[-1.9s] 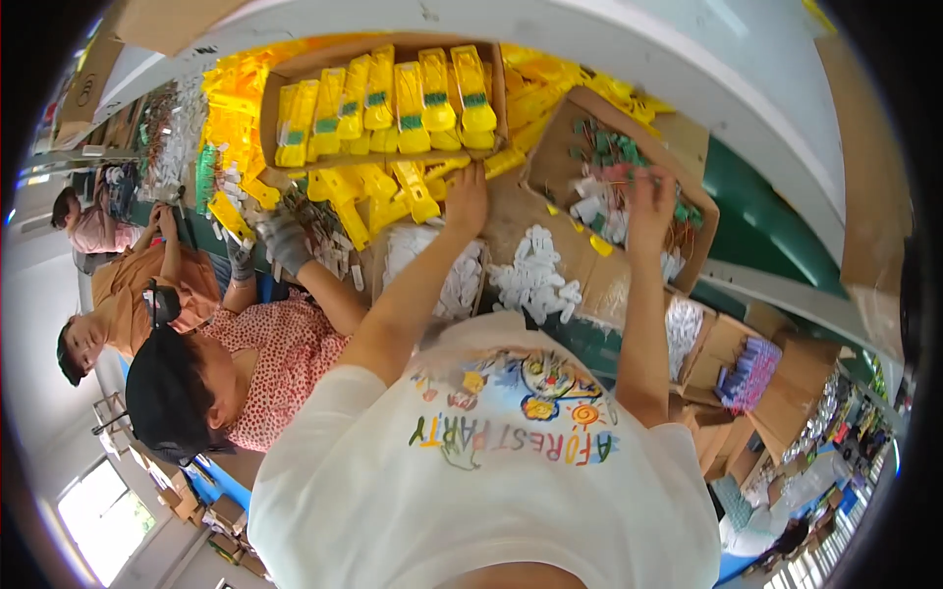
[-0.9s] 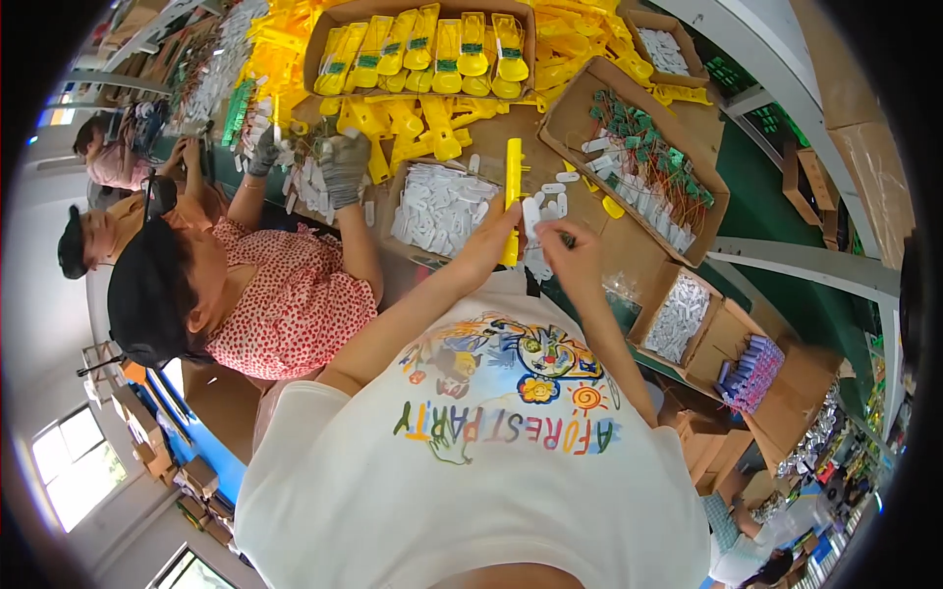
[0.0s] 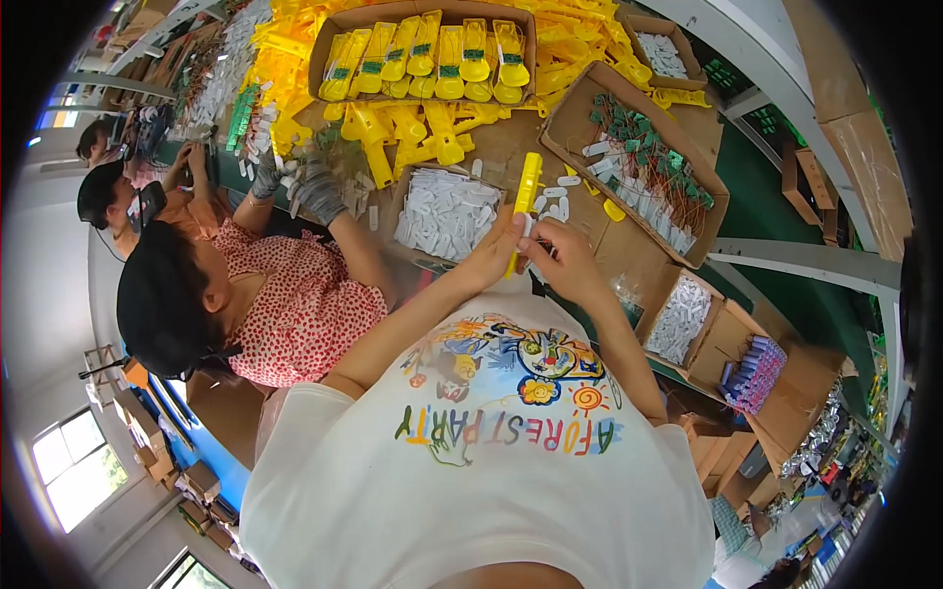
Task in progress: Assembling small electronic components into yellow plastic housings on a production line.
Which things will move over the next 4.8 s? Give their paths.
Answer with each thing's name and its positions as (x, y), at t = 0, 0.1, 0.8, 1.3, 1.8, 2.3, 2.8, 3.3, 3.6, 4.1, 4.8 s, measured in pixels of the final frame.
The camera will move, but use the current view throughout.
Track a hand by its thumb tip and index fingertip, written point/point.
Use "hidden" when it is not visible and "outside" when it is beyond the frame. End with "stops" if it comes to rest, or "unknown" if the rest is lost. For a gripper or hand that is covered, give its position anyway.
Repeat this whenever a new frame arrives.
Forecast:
yellow plastic housing: (523, 211) (502, 196) (490, 159) (530, 179) (550, 178) (556, 185) (551, 187) (557, 188) (532, 180) (527, 176) (559, 192)
small white plastic cover: (526, 227) (505, 216) (493, 203) (504, 190) hidden hidden hidden hidden hidden hidden (529, 224)
green circuit board with wired white part: (556, 224) (555, 222) (546, 219) (556, 212) (547, 218) (546, 223) (540, 226) (534, 227) (528, 209) (520, 208) (543, 235)
left hand: (517, 213)/(534, 233) (493, 195)/(517, 210) (529, 212)/(516, 180) (495, 182)/(522, 180) (514, 192)/(551, 181) (508, 198)/(532, 178) (525, 222)/(536, 187) (517, 222)/(536, 204) (516, 196)/(531, 183) (512, 217)/(527, 183) (549, 238)/(543, 198)
right hand: (522, 246)/(522, 238) (542, 233)/(540, 212) (550, 234)/(543, 218) (560, 218)/(564, 226) (544, 223)/(554, 230) (539, 230)/(554, 243) (540, 243)/(552, 247) (533, 232)/(531, 215) (560, 252)/(563, 248) (661, 239)/(612, 198) (602, 155)/(595, 176)

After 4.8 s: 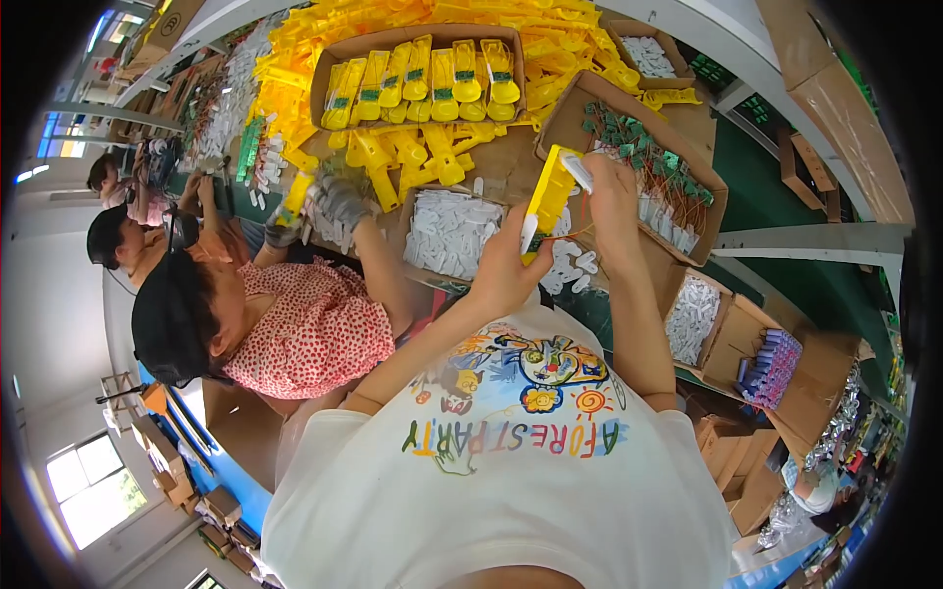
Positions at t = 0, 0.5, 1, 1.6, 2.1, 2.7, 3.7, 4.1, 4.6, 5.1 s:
yellow plastic housing: (548, 199) (548, 213) (542, 203) (511, 187) (521, 187) (468, 89) (465, 72) stops
yellow plastic housing: hidden hidden hidden hidden hidden hidden (558, 113) (483, 232) (494, 217) (508, 216)
small white plastic cover: hidden hidden hidden hidden hidden hidden hidden hidden (529, 243) (520, 227)
green circuit board with wired white part: (536, 241) (537, 256) (524, 244) (510, 210) (510, 219) (468, 101) (465, 77) stops
left hand: (549, 247)/(539, 207) (548, 257)/(538, 222) (538, 250)/(535, 224) (485, 204)/(523, 200) (487, 202)/(525, 200) (446, 93)/(472, 95) (522, 181)/(525, 149) (503, 231)/(493, 239) (524, 230)/(513, 219) (493, 203)/(528, 215)
right hand: (592, 160)/(588, 181) (588, 136)/(565, 125) (578, 128)/(536, 161) (545, 202)/(549, 187) (512, 213)/(521, 181) (577, 186)/(572, 180) (582, 126)/(591, 119) (569, 217)/(577, 217) (524, 247)/(537, 243) (520, 229)/(520, 242)

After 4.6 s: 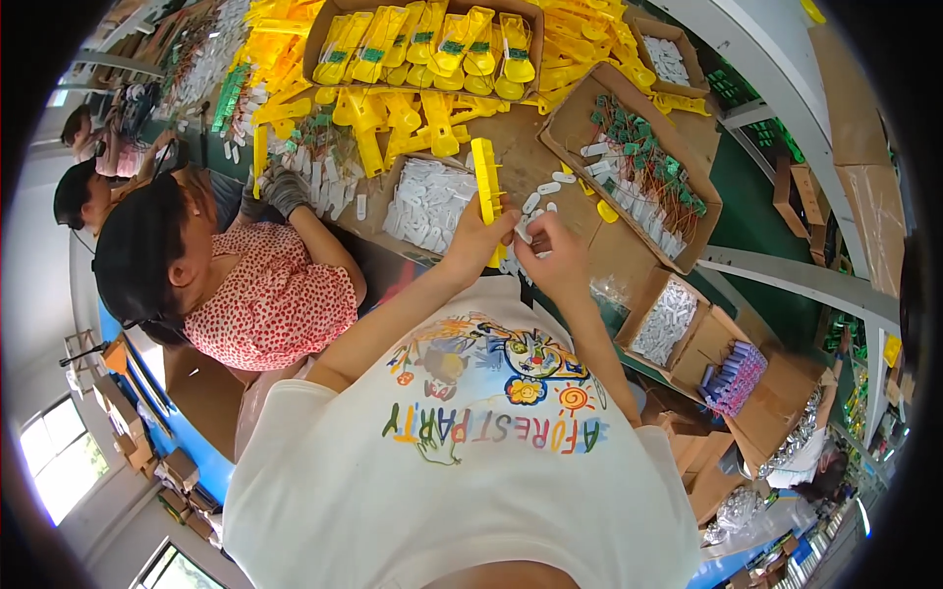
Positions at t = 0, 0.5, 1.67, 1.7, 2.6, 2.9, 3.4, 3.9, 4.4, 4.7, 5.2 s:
yellow plastic housing: (489, 199) (506, 199) (506, 170) (511, 163) (516, 149) (516, 167) (516, 169) (543, 167) (544, 173) (539, 173) (533, 175)
small white plastic cover: (523, 231) (517, 213) (494, 184) (500, 182) (506, 198) (510, 220) hidden hidden hidden hidden hidden
green circuit board with wired white part: hidden hidden (645, 119) (651, 127) (564, 202) (562, 200) (552, 200) (539, 212) (534, 214) stops
left hand: (521, 216)/(508, 203) (491, 184)/(526, 202) (517, 180)/(526, 171) (532, 184)/(530, 170) (548, 203)/(528, 170) (547, 205)/(526, 172) (482, 158)/(529, 161) (504, 174)/(546, 167) (504, 177)/(528, 157) (500, 182)/(520, 160) (522, 209)/(529, 169)
right hand: (518, 235)/(531, 232) (517, 216)/(515, 228) (640, 132)/(642, 128) (647, 137)/(645, 133) (563, 209)/(563, 219) (554, 207)/(558, 226) (556, 205)/(561, 218) (532, 226)/(545, 235) (534, 220)/(546, 237) (528, 218)/(532, 233) (535, 225)/(542, 229)

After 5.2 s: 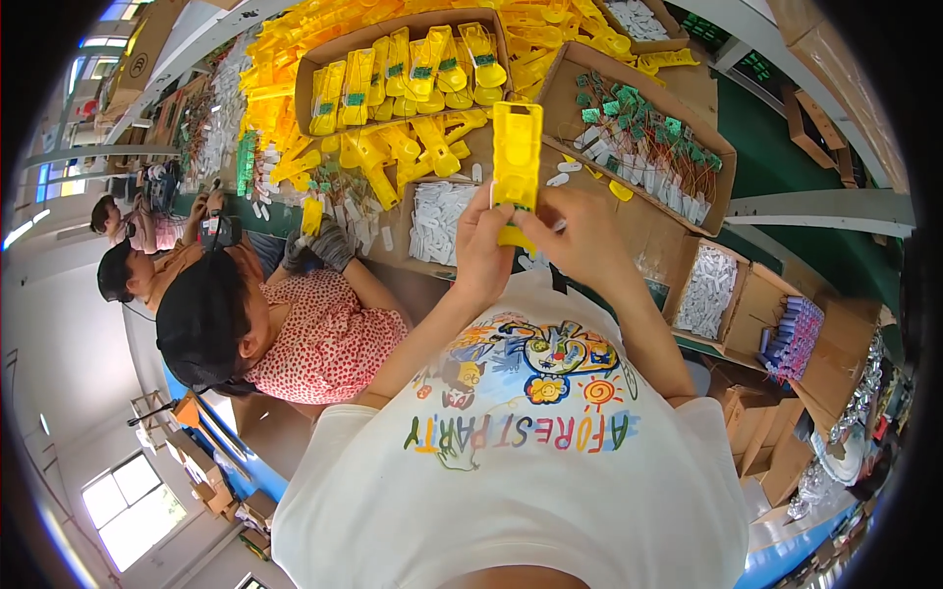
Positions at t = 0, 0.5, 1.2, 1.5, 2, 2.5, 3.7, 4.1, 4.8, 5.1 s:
yellow plastic housing: (516, 172) (530, 178) (512, 173) (530, 178) (552, 204) (378, 61) (387, 65) stops
yellow plastic housing: hidden hidden hidden hidden hidden hidden (514, 204) (521, 198) (495, 198) (474, 145)
small white plastic cover: hidden hidden (494, 203) (515, 214) (530, 229) hidden hidden hidden hidden hidden
small white plastic cover: hidden hidden hidden hidden hidden hidden (527, 204) (526, 209) (486, 207) (480, 182)
green circuit board with wired white part: (516, 211) (523, 208) (508, 208) (524, 220) (443, 129) (377, 67) (386, 74) stops
left hand: (513, 209)/(512, 168) (517, 201)/(525, 178) (524, 210)/(520, 193) (539, 217)/(527, 194) (549, 232)/(539, 215) (393, 56)/(359, 42) (516, 202)/(523, 213) (513, 193)/(534, 215) (480, 188)/(517, 192) (516, 186)/(497, 168)
right hand: (533, 221)/(544, 223) (529, 211)/(525, 210) (595, 164)/(583, 159) (568, 142)/(552, 124) (556, 121)/(543, 179) (469, 178)/(478, 181) (522, 214)/(532, 211) (524, 215)/(531, 222) (600, 112)/(597, 103) (595, 114)/(592, 110)

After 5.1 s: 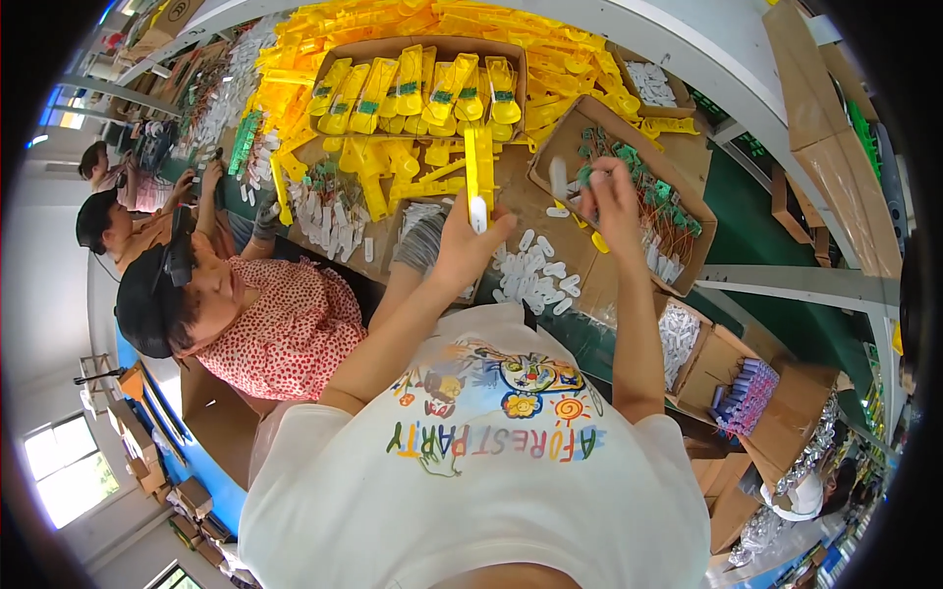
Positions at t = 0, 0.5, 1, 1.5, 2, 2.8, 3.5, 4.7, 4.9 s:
yellow plastic housing: (479, 177) (479, 198) (521, 199) (523, 203) (521, 205) (520, 206) (528, 206) (509, 199) (513, 209)
small white plastic cover: (477, 214) (485, 245) hidden hidden hidden hidden hidden (491, 231) (497, 239)
green circuit board with wired white part: (586, 175) (531, 233) (521, 247) (519, 247) (510, 244) (516, 249) (522, 235) (506, 237) hidden
left hand: (511, 223)/(495, 203) (523, 230)/(496, 201) (490, 213)/(531, 202) (487, 216)/(520, 199) (483, 214)/(512, 200) (509, 236)/(525, 206) (515, 216)/(534, 209) (518, 239)/(512, 225) (515, 245)/(509, 223)
right hand: (597, 170)/(595, 165) (532, 237)/(533, 250) (516, 249)/(533, 266) (512, 254)/(525, 272) (509, 246)/(523, 265) (522, 251)/(527, 273) (514, 242)/(510, 241) (565, 179)/(557, 214) (558, 164)/(557, 215)

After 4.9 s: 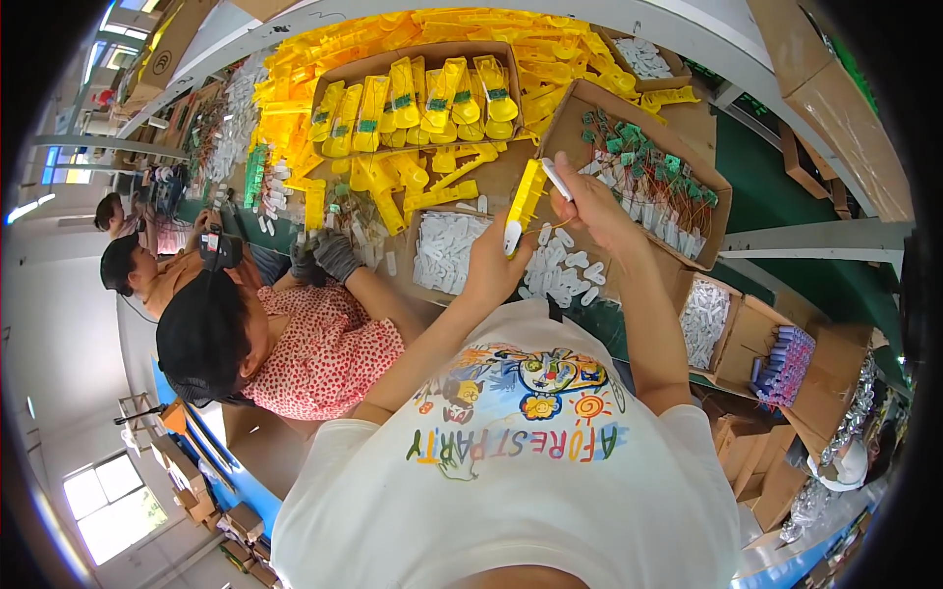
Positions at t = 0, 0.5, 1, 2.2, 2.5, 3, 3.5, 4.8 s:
yellow plastic housing: (523, 205) (533, 211) (502, 161) (402, 93) stops
yellow plastic housing: hidden hidden hidden (494, 236) (509, 233) (499, 236) (475, 200) (514, 190)
small white plastic cover: (511, 237) (517, 244) (483, 191) hidden hidden hidden hidden hidden
small white plastic cover: hidden hidden hidden (542, 210) (514, 247) (489, 247) (473, 224) hidden
green circuit board with wired white part: hidden hidden hidden hidden hidden (604, 139) (596, 142) (516, 238)
left hand: (531, 240)/(521, 219) (526, 250)/(515, 215) (501, 205)/(493, 186) (487, 225)/(506, 239) (497, 225)/(524, 247) (480, 227)/(516, 230) (504, 218)/(505, 208) (486, 207)/(523, 188)
right hand: (560, 153)/(567, 205) (574, 145)/(575, 186) (558, 136)/(521, 156) (546, 214)/(547, 204) (515, 246)/(515, 254) (605, 137)/(606, 130) (614, 138)/(600, 133) (521, 242)/(535, 255)

